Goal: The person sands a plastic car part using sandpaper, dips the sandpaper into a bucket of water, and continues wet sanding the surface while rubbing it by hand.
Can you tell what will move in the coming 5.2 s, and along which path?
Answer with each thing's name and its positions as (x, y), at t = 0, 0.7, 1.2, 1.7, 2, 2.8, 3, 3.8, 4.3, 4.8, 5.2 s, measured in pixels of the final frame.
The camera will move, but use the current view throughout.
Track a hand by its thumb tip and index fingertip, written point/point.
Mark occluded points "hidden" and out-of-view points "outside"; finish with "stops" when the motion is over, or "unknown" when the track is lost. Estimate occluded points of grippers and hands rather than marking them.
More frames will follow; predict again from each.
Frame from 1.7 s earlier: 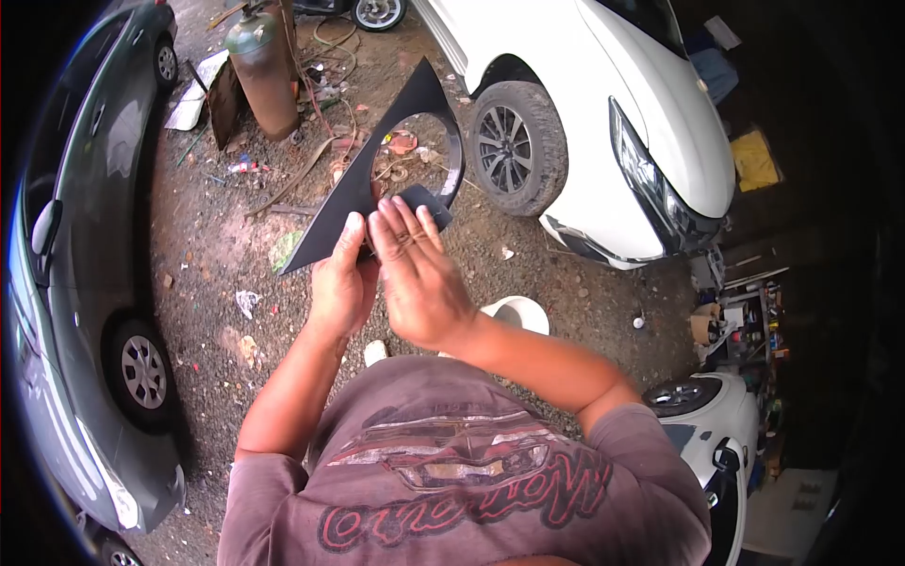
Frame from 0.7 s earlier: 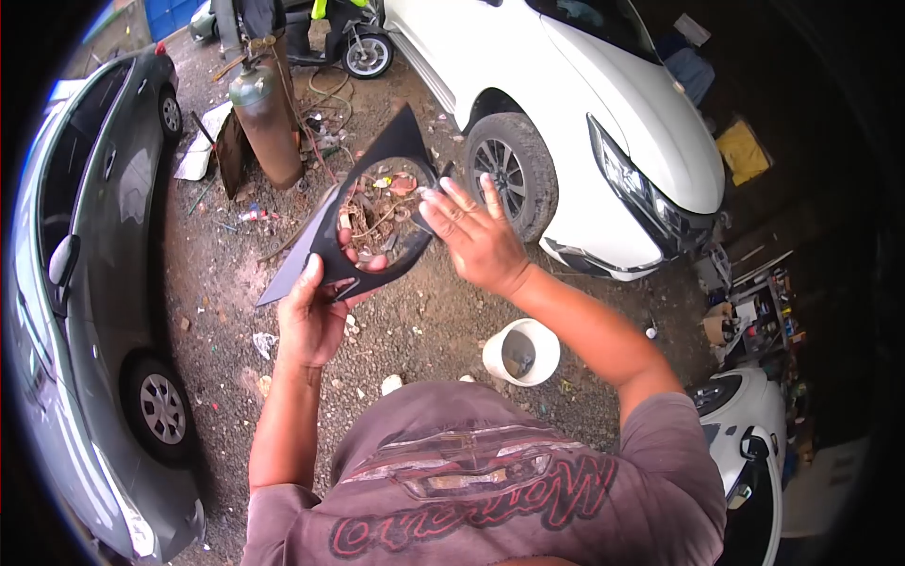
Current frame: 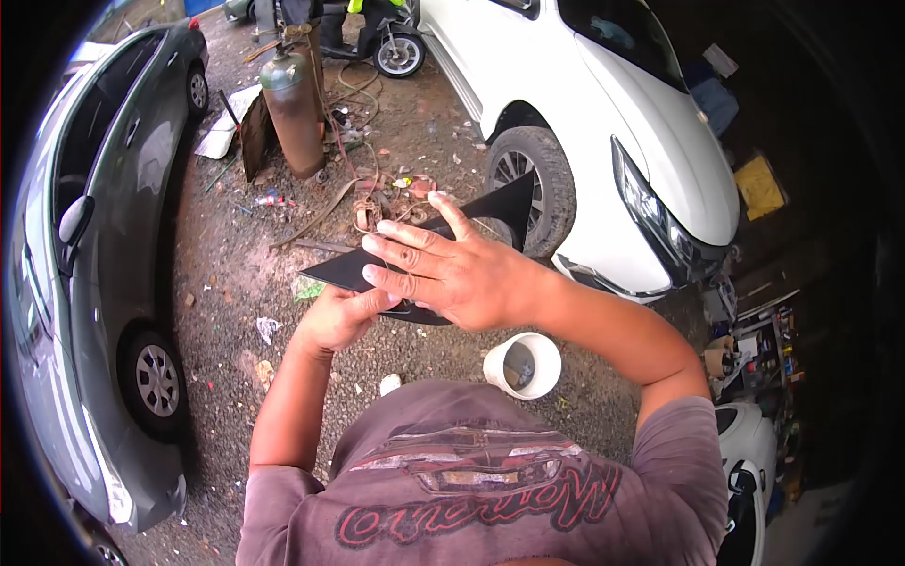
black plastic fog light trim: (417, 258) (389, 254) (386, 238) (394, 236) (395, 238) (380, 239) (383, 247) (382, 246) (384, 212) (376, 210) (383, 216)
dark gray sandpaper piece: hidden hidden hidden (508, 209) (434, 231) (393, 245) (415, 225) (393, 237) (353, 302) (369, 260) (343, 321)
left hand: (391, 288)/(394, 248) (367, 298)/(383, 255) (375, 280)/(387, 250) (404, 292)/(384, 219) (415, 290)/(388, 212) (410, 283)/(379, 220) (405, 289)/(373, 221) (409, 294)/(378, 230) (401, 280)/(400, 261) (396, 292)/(387, 247) (396, 291)/(394, 266)
right hand: (420, 292)/(372, 265) (438, 246)/(395, 205) (458, 207)/(442, 164) (507, 173)/(498, 169) (447, 192)/(437, 175) (401, 243)/(389, 222) (419, 202)/(418, 194) (383, 223)/(402, 222) (347, 284)/(359, 278) (365, 236)/(388, 237) (339, 293)/(363, 294)

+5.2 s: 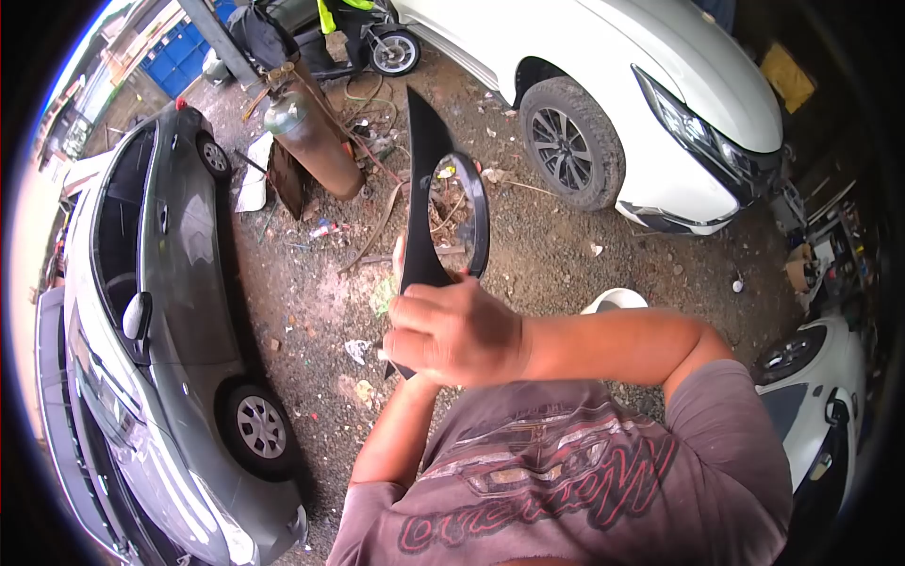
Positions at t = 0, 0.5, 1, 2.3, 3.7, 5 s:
black plastic fog light trim: (421, 238) (408, 254) (411, 231) (384, 247) (407, 234) (404, 251)
dark gray sandpaper piece: (404, 368) (407, 271) (400, 309) (373, 305) hidden hidden
left hand: (457, 309)/(448, 285) (455, 297)/(439, 265) (454, 315)/(444, 289) (430, 294)/(408, 259) (442, 295)/(397, 251) (458, 334)/(381, 270)
right hand: (393, 342)/(417, 337) (404, 251)/(420, 247) (389, 290)/(410, 282) (398, 319)/(364, 299) (420, 351)/(382, 325) (424, 272)/(406, 249)

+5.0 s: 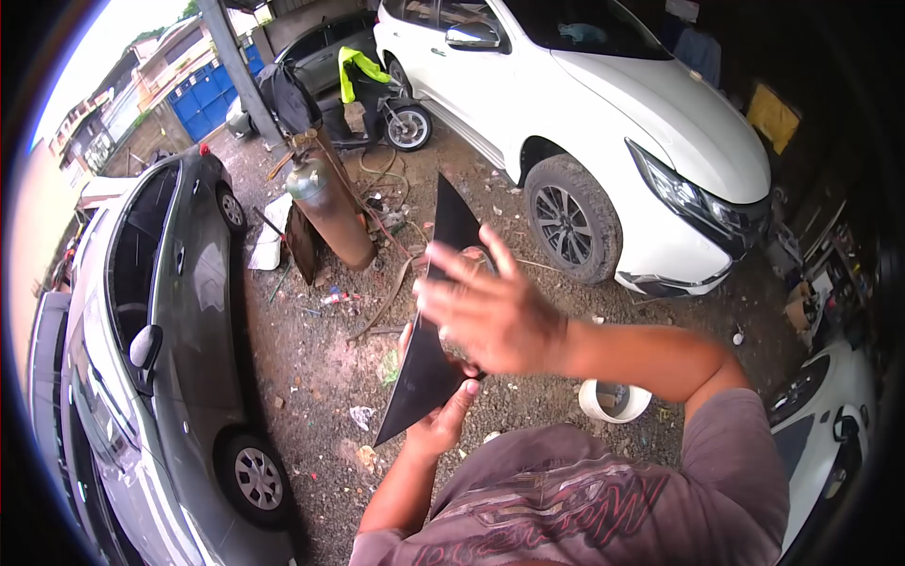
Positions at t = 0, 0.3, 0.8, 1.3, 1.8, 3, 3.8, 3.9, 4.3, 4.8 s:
black plastic fog light trim: (431, 314) (429, 305) (420, 314) (442, 301) (435, 309) (454, 337) (448, 327) (446, 320) (446, 339) (441, 332)
dark gray sandpaper piece: hidden (429, 350) (521, 198) (513, 238) (499, 255) (458, 319) (467, 302) (463, 235) (453, 317) (462, 265)
left hand: (475, 383)/(410, 329) (475, 384)/(410, 329) (462, 391)/(398, 336) (462, 424)/(441, 342) (449, 359)/(439, 295) (455, 369)/(447, 316) (450, 373)/(442, 319) stops
right hand: (449, 330)/(435, 311) (446, 371)/(426, 348) (523, 184)/(516, 191) (494, 248)/(486, 213) (470, 272)/(470, 225) (483, 338)/(442, 325) (487, 310)/(448, 291) (481, 261)/(445, 235) (475, 334)/(441, 318) (483, 295)/(451, 274)

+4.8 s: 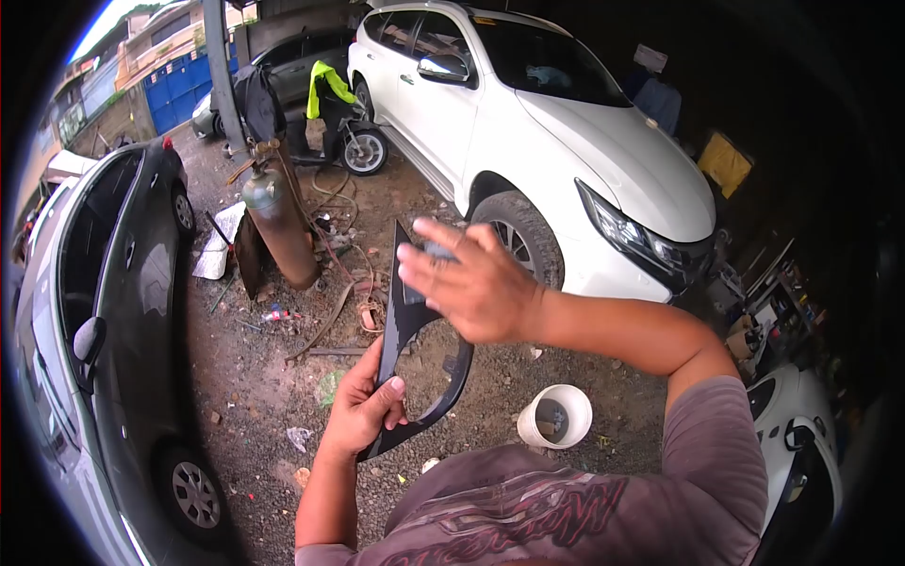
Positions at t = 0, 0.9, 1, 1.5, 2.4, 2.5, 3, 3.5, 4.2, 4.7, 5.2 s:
black plastic fog light trim: (396, 340) (393, 319) (389, 316) (385, 316) (386, 328) (377, 328) (372, 327) (361, 321) (383, 329) (374, 321) (381, 318)
dark gray sandpaper piece: (423, 275) (438, 290) (443, 266) (425, 259) (414, 293) (436, 271) (411, 275) (442, 294) hidden hidden hidden
left hand: (405, 380)/(392, 333) (405, 355)/(393, 310) (403, 350)/(390, 304) (399, 341)/(386, 300) (402, 362)/(386, 307) (398, 367)/(378, 308) (394, 354)/(381, 310) (367, 355)/(367, 311) (404, 365)/(393, 312) (405, 346)/(369, 290) (412, 334)/(379, 289)
right hand: (440, 304)/(413, 281) (456, 317)/(428, 291) (456, 298)/(432, 265) (432, 294)/(413, 258) (425, 315)/(404, 286) (436, 302)/(421, 266) (420, 302)/(398, 270) (428, 307)/(423, 271) (401, 352)/(386, 307) (411, 342)/(398, 298) (397, 327)/(385, 285)

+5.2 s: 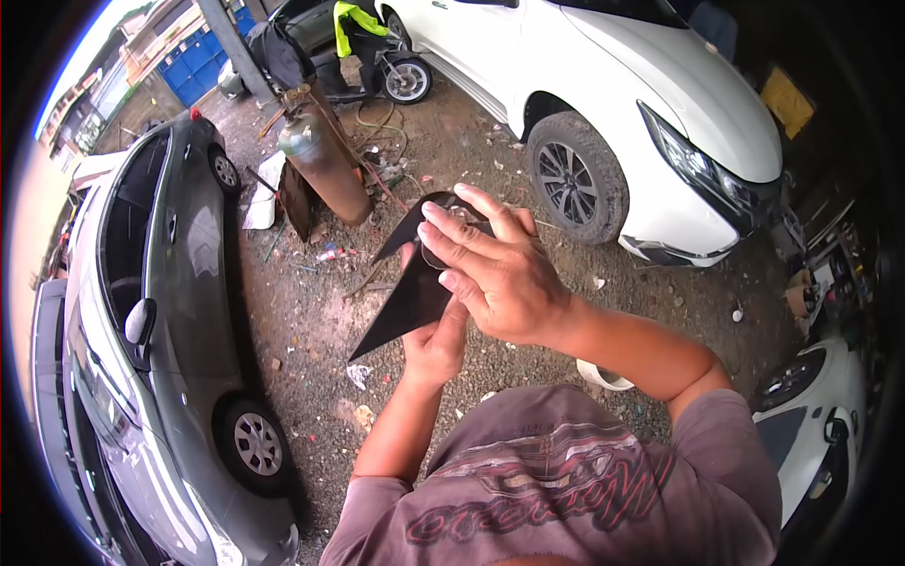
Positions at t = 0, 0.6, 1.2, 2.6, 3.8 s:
left hand: (457, 299)/(416, 244) (464, 295)/(449, 256) (449, 306)/(397, 251) (461, 324)/(445, 283) (452, 318)/(455, 290)
right hand: (437, 294)/(420, 244) (427, 306)/(399, 260) (464, 235)/(453, 201) (428, 326)/(385, 278) (445, 292)/(419, 260)

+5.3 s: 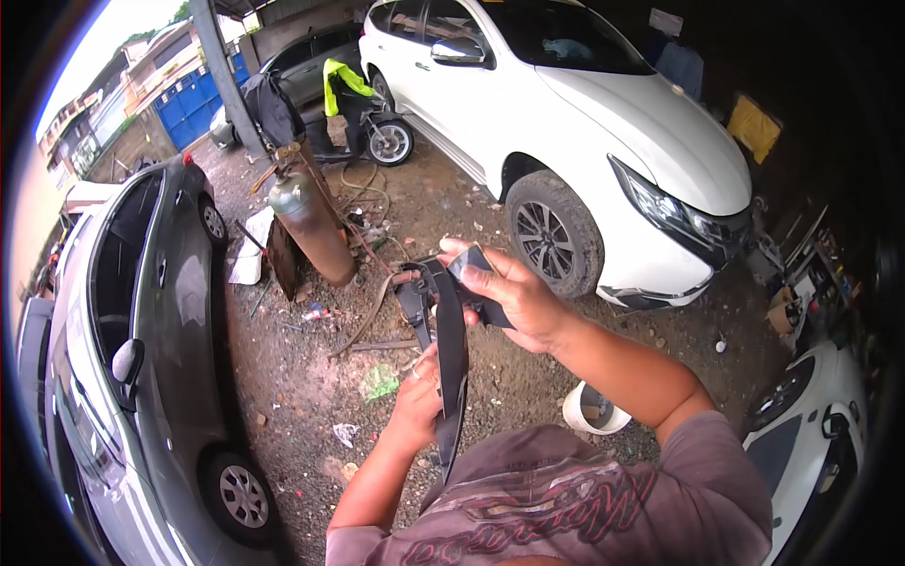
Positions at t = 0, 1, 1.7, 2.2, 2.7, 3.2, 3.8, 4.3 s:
black plastic fog light trim: (447, 337) (427, 317) (443, 325) (443, 326) (448, 332) (445, 331) (425, 310) (434, 340)
dark gray sandpaper piece: (481, 283) (446, 341) (456, 287) (461, 287) (462, 295) (464, 293) (479, 264) (461, 301)
left hand: (459, 397)/(465, 369) (460, 367)/(437, 312) (468, 386)/(457, 377) (466, 395)/(457, 387) (470, 406)/(460, 399) (466, 408)/(457, 402) (444, 422)/(447, 385) (456, 389)/(428, 325)
right hand: (465, 271)/(446, 249) (458, 354)/(439, 340) (474, 293)/(447, 278) (473, 297)/(456, 281) (479, 303)/(455, 289) (483, 297)/(457, 284) (467, 273)/(454, 225) (454, 302)/(440, 283)

